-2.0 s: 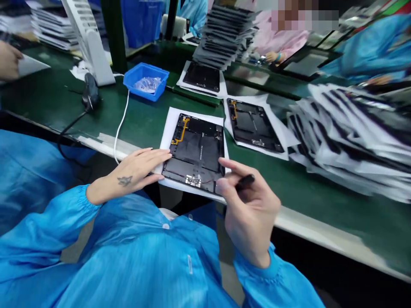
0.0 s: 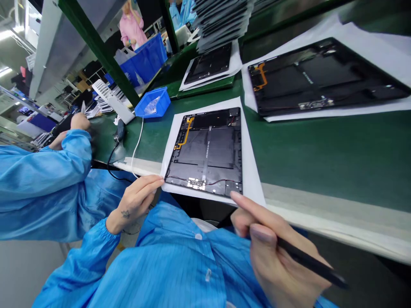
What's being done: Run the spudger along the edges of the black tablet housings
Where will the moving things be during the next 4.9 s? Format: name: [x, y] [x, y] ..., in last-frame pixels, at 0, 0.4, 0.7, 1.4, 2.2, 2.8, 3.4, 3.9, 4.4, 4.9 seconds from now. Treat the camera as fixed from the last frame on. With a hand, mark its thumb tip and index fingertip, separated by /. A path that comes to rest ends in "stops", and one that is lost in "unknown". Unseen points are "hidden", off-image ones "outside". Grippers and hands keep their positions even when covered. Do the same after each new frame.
black spudger: [297, 254] [230, 216] hidden hidden hidden hidden [193, 210] [176, 210] [195, 175] [192, 213]
left hand: [153, 189]/[165, 182] [152, 189]/[164, 183] [155, 184]/[163, 173] [176, 185]/[182, 159] [179, 182]/[184, 160] [172, 182]/[174, 160] [158, 182]/[168, 178] [164, 179]/[172, 172] [171, 185]/[179, 176] [167, 182]/[174, 175]
right hand: [244, 220]/[235, 190] [229, 224]/[220, 186] [217, 211]/[201, 196] [186, 180]/[171, 176] [167, 179]/[177, 187] [173, 176]/[168, 176] [182, 192]/[180, 190] [185, 193]/[167, 174] [187, 173]/[180, 173] [192, 194]/[180, 184]

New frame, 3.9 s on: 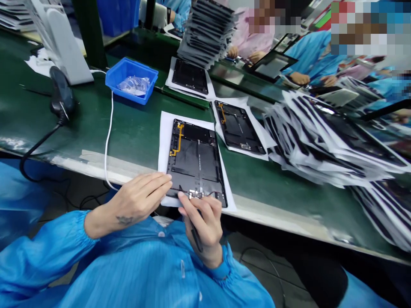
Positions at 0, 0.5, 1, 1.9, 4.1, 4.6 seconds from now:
black spudger: [195, 233] [217, 195] [214, 233] [201, 193] [267, 171] hidden
black tablet housing on white sheet: [196, 162] [196, 162] [196, 162] [196, 162] [214, 78] [200, 67]
left hand: [161, 191]/[173, 184] [166, 197]/[178, 187] [162, 194]/[172, 186] [167, 202]/[177, 188] [228, 45]/[225, 40] [228, 61]/[224, 53]
right hand: [185, 206]/[182, 191] [200, 190]/[191, 188] [196, 208]/[188, 200] [184, 188]/[176, 190] [259, 170]/[237, 161] [250, 147]/[240, 146]

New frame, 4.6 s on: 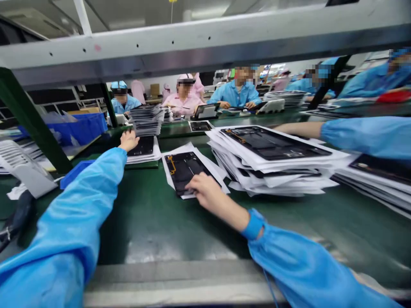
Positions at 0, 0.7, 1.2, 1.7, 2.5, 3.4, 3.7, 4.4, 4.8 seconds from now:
black spudger: hidden hidden hidden hidden hidden [233, 268] outside outside outside
black tablet housing on white sheet: [187, 171] [186, 169] [182, 170] [187, 167] [192, 169] [147, 226] [148, 229] stops
left hand: [151, 139]/[148, 135] [174, 177]/[170, 179] [173, 182]/[172, 184] [176, 184]/[176, 185] [177, 167]/[176, 168] [130, 217]/[133, 207] [112, 236]/[115, 219] [105, 273]/[114, 263] [112, 263]/[114, 260]
right hand: [194, 192]/[184, 196] [189, 190]/[189, 183] [182, 192]/[183, 185] [186, 193]/[184, 185] [188, 197]/[186, 189] [221, 241]/[205, 241] [158, 299]/[137, 289] [125, 292]/[113, 275] [127, 290]/[115, 277]

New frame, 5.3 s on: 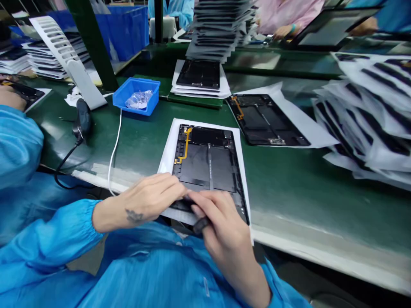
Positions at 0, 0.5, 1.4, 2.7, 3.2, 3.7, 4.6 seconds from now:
black spudger: [200, 224] [187, 217] [180, 227] hidden hidden hidden [235, 212]
left hand: [175, 195]/[180, 202] [170, 194]/[173, 194] [163, 195]/[168, 196] [163, 201]/[177, 181] [169, 202]/[179, 182] [171, 202]/[178, 184] [150, 196]/[162, 183]
right hand: [201, 207]/[187, 197] [187, 198]/[178, 205] [186, 206]/[172, 195] [194, 206]/[167, 193] [194, 203]/[171, 191] [187, 205]/[170, 193] [214, 198]/[208, 174]

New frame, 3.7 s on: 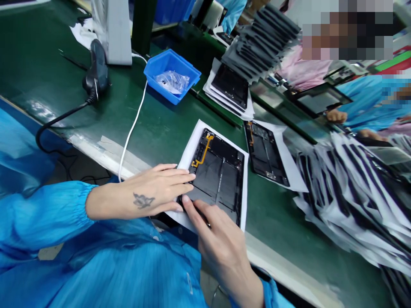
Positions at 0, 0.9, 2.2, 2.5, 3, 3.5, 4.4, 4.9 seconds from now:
black spudger: hidden [277, 248] [224, 226] [220, 224] [245, 249] [208, 277] [274, 273] hidden
black tablet housing on white sheet: [217, 175] [217, 175] [217, 175] [217, 175] [217, 175] [217, 175] [218, 178] [287, 60]
left hand: [184, 206]/[193, 189] [166, 196]/[182, 186] [175, 211]/[191, 202] [175, 212]/[189, 201] [178, 207]/[187, 200] [195, 216]/[198, 209] [224, 166]/[208, 160] [317, 33]/[306, 28]
right hand: [202, 214]/[185, 197] [249, 224]/[256, 200] [209, 213]/[198, 209] [203, 209]/[192, 209] [223, 226]/[213, 226] [203, 236]/[197, 226] [251, 251]/[239, 245] [307, 179]/[292, 168]

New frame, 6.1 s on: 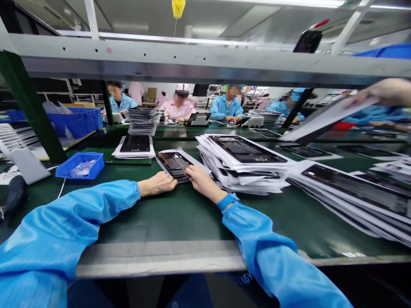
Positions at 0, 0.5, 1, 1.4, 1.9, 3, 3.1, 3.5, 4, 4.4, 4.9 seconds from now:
black spudger: hidden hidden [134, 255] [146, 262] [166, 274] [139, 263] [139, 263] [139, 274] [133, 279] [129, 283] [140, 260]
black tablet housing on white sheet: [177, 164] [175, 168] [156, 207] [149, 214] [154, 214] stops
left hand: [174, 188]/[174, 183] [163, 190]/[160, 188] [148, 213]/[152, 209] [97, 262]/[112, 255] [122, 239]/[124, 237] [122, 240]/[125, 239] [124, 239]/[126, 240] [118, 242]/[120, 246] [113, 249]/[119, 246] [104, 262]/[120, 243] [109, 265]/[118, 248]
right hand: [182, 180]/[182, 173] [175, 188]/[174, 180] [140, 241]/[142, 241] [146, 258]/[141, 252] [148, 263]/[139, 258] [138, 241]/[129, 251] [137, 241]/[129, 251] [141, 248]/[124, 243] [134, 250]/[123, 249] [134, 251]/[120, 250] [121, 264]/[127, 236]

